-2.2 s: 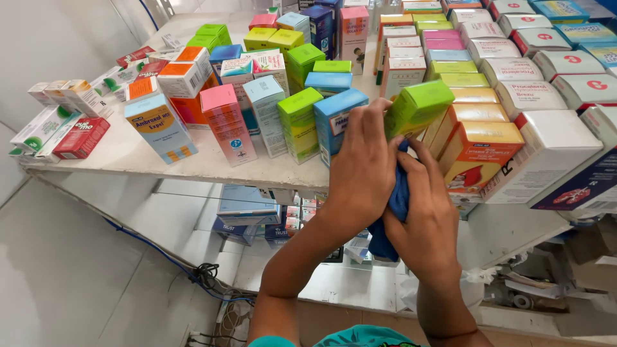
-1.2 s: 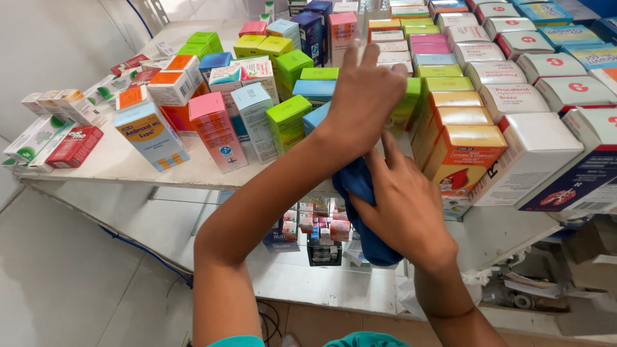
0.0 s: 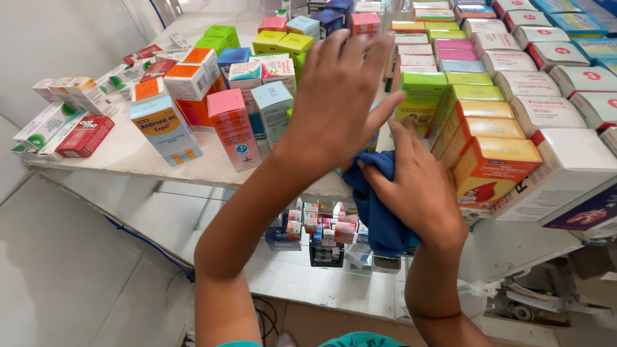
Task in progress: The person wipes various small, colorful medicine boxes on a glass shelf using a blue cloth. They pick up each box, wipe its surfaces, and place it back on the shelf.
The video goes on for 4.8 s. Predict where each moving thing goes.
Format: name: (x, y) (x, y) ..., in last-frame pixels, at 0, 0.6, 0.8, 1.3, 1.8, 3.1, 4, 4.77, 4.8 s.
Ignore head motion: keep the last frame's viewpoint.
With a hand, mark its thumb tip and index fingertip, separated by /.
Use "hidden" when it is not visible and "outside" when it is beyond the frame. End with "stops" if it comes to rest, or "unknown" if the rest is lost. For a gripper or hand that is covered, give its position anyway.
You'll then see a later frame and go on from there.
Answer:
blue cloth: (378, 204) (321, 191) (309, 197) (301, 196) (334, 221) (377, 228) (335, 216) (273, 165) (269, 167)
lime green medicine box: (307, 128) (307, 128) (304, 128) (283, 130) (304, 175) (419, 181) (282, 149) (281, 127) (285, 123)
blue Paracetamol Biogesic box: (340, 127) (340, 127) (340, 127) (316, 122) (315, 120) (293, 115) (284, 121) stops
blue Paracetamol Biogesic box: (335, 92) (335, 92) (335, 92) (335, 92) (335, 92) (317, 85) (316, 93) stops
left hand: (397, 91)/(387, 33) (311, 141)/(289, 103) (297, 142)/(287, 121) (289, 148)/(278, 124) (316, 190)/(295, 252) (307, 126)/(355, 99) (253, 154)/(260, 101) (247, 145)/(250, 104) (243, 140)/(246, 100)
right hand: (369, 168)/(395, 123) (326, 193)/(333, 132) (312, 183)/(340, 119) (301, 189)/(318, 126) (323, 202)/(320, 132) (386, 215)/(431, 175) (333, 202)/(339, 137) (260, 159)/(262, 154) (251, 171)/(251, 167)

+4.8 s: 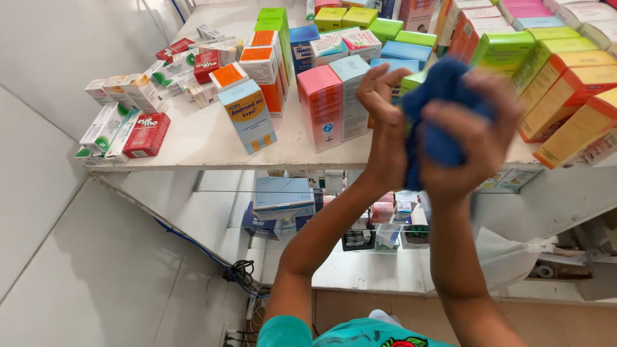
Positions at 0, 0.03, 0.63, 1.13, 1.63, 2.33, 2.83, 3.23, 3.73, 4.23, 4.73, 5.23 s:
blue cloth: (442, 120) (431, 124) (495, 98) (507, 124) (509, 125) (453, 147) (474, 171) (530, 116) (528, 109) (496, 138) (543, 146) (584, 176)
lime green medicine box: (413, 89) (416, 84) (423, 176) (451, 175) (430, 176) (397, 177) (422, 146) (485, 140) (471, 128) (484, 65) (536, 74) (536, 77)
orange and yellow vitamin box: (580, 130) (580, 130) (580, 130) (580, 130) (580, 130) (580, 130) (580, 130) (580, 130) (580, 130) (580, 130) (580, 130) (588, 114)
left hand: (399, 107)/(385, 66) (391, 103)/(379, 64) (432, 197)/(364, 135) (433, 190)/(385, 148) (408, 190)/(380, 141) (407, 186)/(372, 136) (406, 140)/(382, 89) (505, 156)/(455, 84) (471, 130)/(454, 79) (484, 86)/(468, 36) (521, 96)/(520, 45) (528, 106)/(506, 43)
right hand: (418, 118)/(431, 110) (401, 134)/(412, 127) (493, 90)/(526, 62) (533, 123)/(526, 95) (508, 132)/(525, 107) (445, 156)/(463, 133) (454, 167)/(494, 160) (500, 122)/(547, 112) (502, 116)/(523, 97) (474, 149)/(501, 119) (527, 153)/(553, 98) (591, 202)/(600, 126)

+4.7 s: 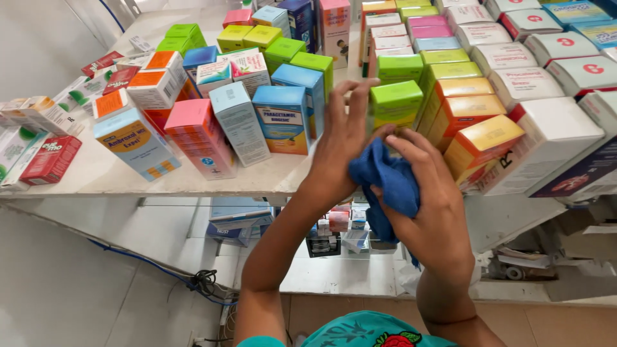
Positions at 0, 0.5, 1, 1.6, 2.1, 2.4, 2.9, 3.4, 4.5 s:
blue cloth: (386, 188) (443, 213) (445, 218) (439, 214) (395, 200) (341, 166) (306, 124) (327, 128) (337, 159)
lime green medicine box: (395, 108) (402, 110) (411, 99) (417, 93) (390, 95) stops
lime green medicine box: (315, 67) (315, 67) (315, 67) (315, 67) (315, 67) (315, 67) (315, 67) (325, 59) (320, 22)
orange and yellow vitamin box: (482, 151) (471, 142) (472, 140) (462, 141) stops
left hand: (390, 128)/(376, 79) (403, 137)/(370, 74) (401, 131)/(364, 65) (399, 121)/(375, 78) (365, 141)/(329, 89) (253, 103)/(225, 50) (302, 49)/(308, 41) (291, 77)/(310, 51) outside
right hand: (376, 193)/(388, 140) (453, 238)/(454, 164) (451, 246)/(451, 168) (446, 243)/(441, 169) (374, 205)/(405, 153) (343, 161)/(376, 127) (308, 117)/(316, 100) (333, 128)/(342, 110) (336, 167)/(357, 155)

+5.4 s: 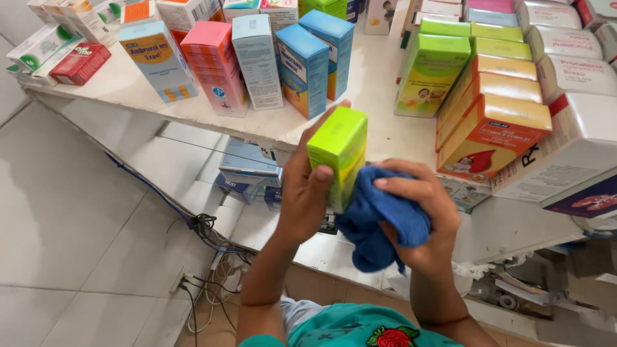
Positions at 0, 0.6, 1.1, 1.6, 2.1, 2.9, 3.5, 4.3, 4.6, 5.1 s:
blue cloth: (381, 217) (347, 162) (336, 151) (344, 171) (415, 165) (273, 100) (316, 122) (404, 171) (404, 175) (392, 169)
lime green medicine box: (339, 157) (319, 111) (283, 113) (299, 125) (363, 151) (241, 35) (297, 93) (447, 76) (446, 76) (437, 78)
blue Paracetamol Biogesic box: (303, 71) (303, 71) (303, 71) (303, 71) (303, 71) (303, 71) (303, 71) (320, 89) (297, 100) (297, 100)
left hand: (334, 167)/(338, 111) (293, 126)/(293, 74) (252, 119)/(247, 73) (278, 128)/(278, 84) (383, 179)/(340, 115) (212, 50)/(229, 1) (270, 89)/(297, 65) (418, 100)/(415, 64) (423, 103)/(404, 42) (414, 101)/(405, 58)
right hand: (368, 219)/(378, 185) (324, 175)/(333, 158) (320, 150)/(328, 136) (323, 172)/(340, 156) (402, 158)/(422, 149) (248, 88)/(278, 80) (314, 106)/(341, 94) (390, 170)/(421, 116) (388, 174)/(422, 115) (378, 163)/(412, 111)

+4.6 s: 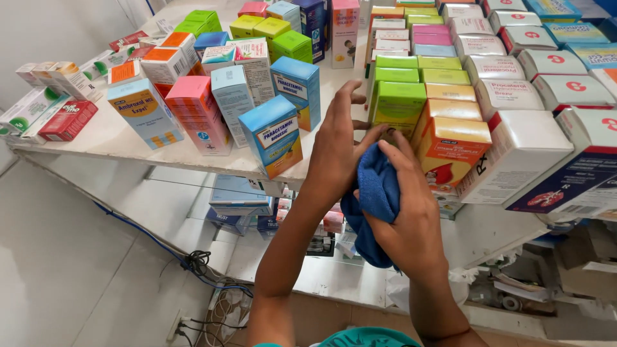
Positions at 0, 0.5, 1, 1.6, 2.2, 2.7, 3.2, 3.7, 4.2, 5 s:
blue cloth: (374, 200) (362, 196) (289, 184) (257, 112) (285, 92) (331, 96) (293, 150) (254, 160) (290, 156) (380, 223)
blue Paracetamol Biogesic box: (272, 136) (272, 136) (272, 136) (259, 103) (288, 109) (318, 126) (291, 120) (264, 92) (278, 95) (400, 130)
left hand: (384, 130)/(358, 80) (376, 130)/(363, 92) (264, 162)/(198, 127) (207, 90)/(224, 53) (264, 110)/(270, 78) (295, 132)/(295, 101) (250, 137)/(271, 90) (228, 105)/(260, 88) (236, 111)/(258, 81) (387, 136)/(376, 96)
right hand: (360, 201)/(381, 145) (349, 192)/(372, 142) (288, 194)/(284, 140) (242, 114)/(244, 99) (260, 103)/(262, 80) (322, 100)/(342, 84) (285, 151)/(315, 141) (244, 162)/(248, 151) (279, 151)/(294, 141) (367, 237)/(382, 180)

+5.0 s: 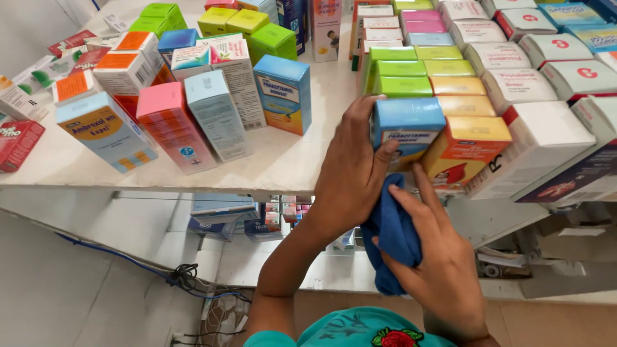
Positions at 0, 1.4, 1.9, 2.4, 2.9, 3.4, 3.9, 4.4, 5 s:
blue cloth: (393, 233) (258, 90) (272, 114) (294, 186) (326, 252) (372, 316) (386, 202) (386, 206) (261, 201)
blue Paracetamol Biogesic box: (407, 132) (386, 141) stops
blue Paracetamol Biogesic box: (283, 94) (287, 118) (277, 113) (255, 154) (277, 166) (295, 263) (323, 183) (341, 154) (253, 190)
left hand: (397, 141)/(381, 96) (244, 105)/(241, 72) (248, 131)/(184, 87) (241, 183)/(151, 95) (221, 212)/(230, 142) (353, 345)/(281, 253) (358, 214)/(299, 160) (336, 162)/(330, 115) (212, 207)/(227, 145)
right hand: (379, 249)/(393, 188) (242, 85)/(242, 55) (278, 125)/(284, 95) (291, 182)/(311, 146) (312, 273)/(323, 227) (356, 325)/(357, 297) (375, 184)/(377, 169) (378, 191)/(393, 171) (236, 199)/(245, 179)

